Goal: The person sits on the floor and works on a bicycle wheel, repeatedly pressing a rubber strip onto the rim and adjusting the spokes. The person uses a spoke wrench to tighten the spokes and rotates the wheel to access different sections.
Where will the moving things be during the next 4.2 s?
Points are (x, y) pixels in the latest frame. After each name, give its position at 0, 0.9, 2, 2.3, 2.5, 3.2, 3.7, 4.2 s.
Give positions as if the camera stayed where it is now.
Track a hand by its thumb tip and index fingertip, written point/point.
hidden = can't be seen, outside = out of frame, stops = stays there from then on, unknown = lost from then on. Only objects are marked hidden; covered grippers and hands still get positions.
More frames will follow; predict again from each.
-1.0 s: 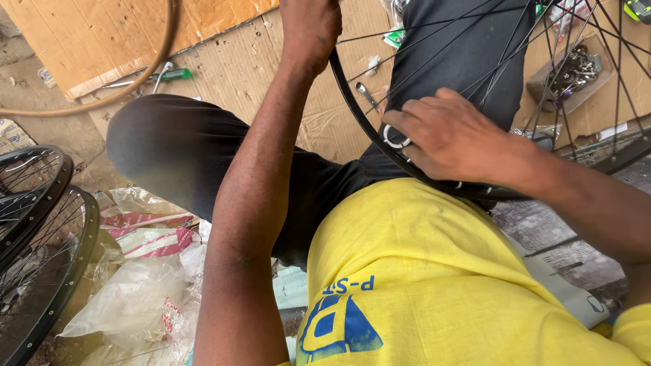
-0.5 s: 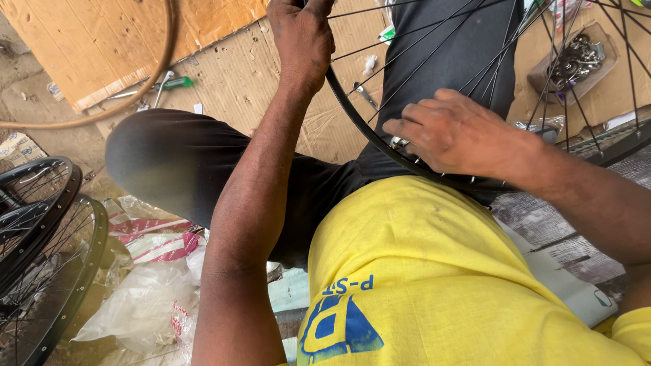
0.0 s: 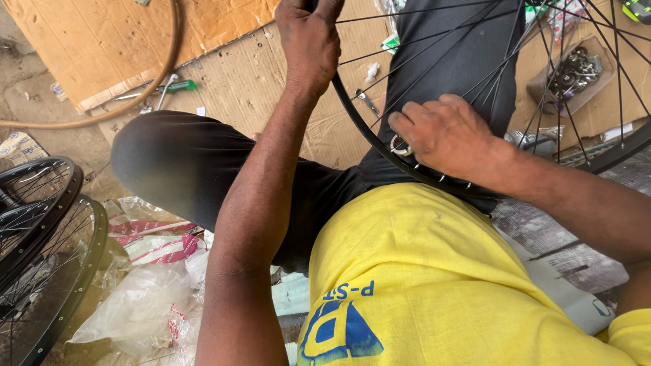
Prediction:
black spoked bicycle wheel: (519, 43) (519, 45) (514, 46) (513, 44) (509, 48) (511, 46) (579, 12) (602, 8)
round silver spoke wrench: (402, 144) (400, 147) (398, 147) (395, 144) (394, 140) (371, 123) (375, 136) (372, 143)
left hand: outside/(338, 5) outside/(339, 11) outside/(338, 11) outside/(334, 9) (316, 11)/(324, 23) outside/(330, 13) (234, 352)/(186, 250) unknown
right hand: (421, 131)/(403, 123) (410, 154)/(395, 134) (405, 147)/(397, 137) (408, 132)/(390, 118) (411, 157)/(400, 137) (376, 126)/(369, 109) (380, 141)/(375, 125) (381, 143)/(373, 131)

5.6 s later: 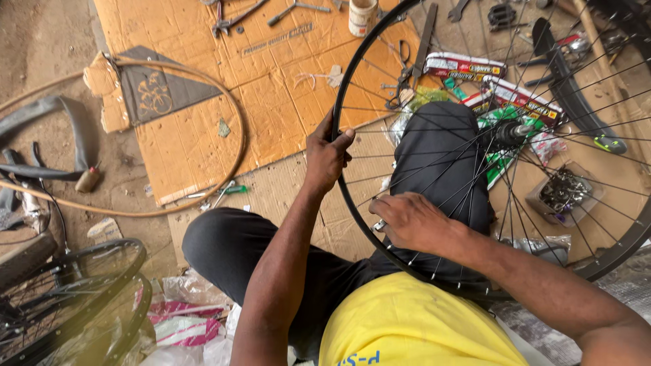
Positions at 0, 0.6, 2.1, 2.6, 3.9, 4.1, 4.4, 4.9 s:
black spoked bicycle wheel: (498, 137) (474, 160) (470, 165) (469, 164) (468, 155) (468, 155) (470, 150) (465, 157)
round silver spoke wrench: (381, 226) (376, 228) (376, 232) (376, 234) (372, 213) (374, 221) (368, 217) (373, 226)
left hand: (353, 132)/(340, 106) (348, 134)/(352, 141) (351, 140)/(351, 146) (345, 135)/(353, 137) (351, 129)/(349, 144) (351, 129)/(351, 142) (354, 132)/(337, 106) (350, 132)/(351, 140)
right hand: (388, 228)/(378, 211) (388, 220)/(380, 213) (380, 223)/(374, 212) (383, 248)/(377, 235) (379, 218)/(367, 202) (382, 219)/(376, 209) stops

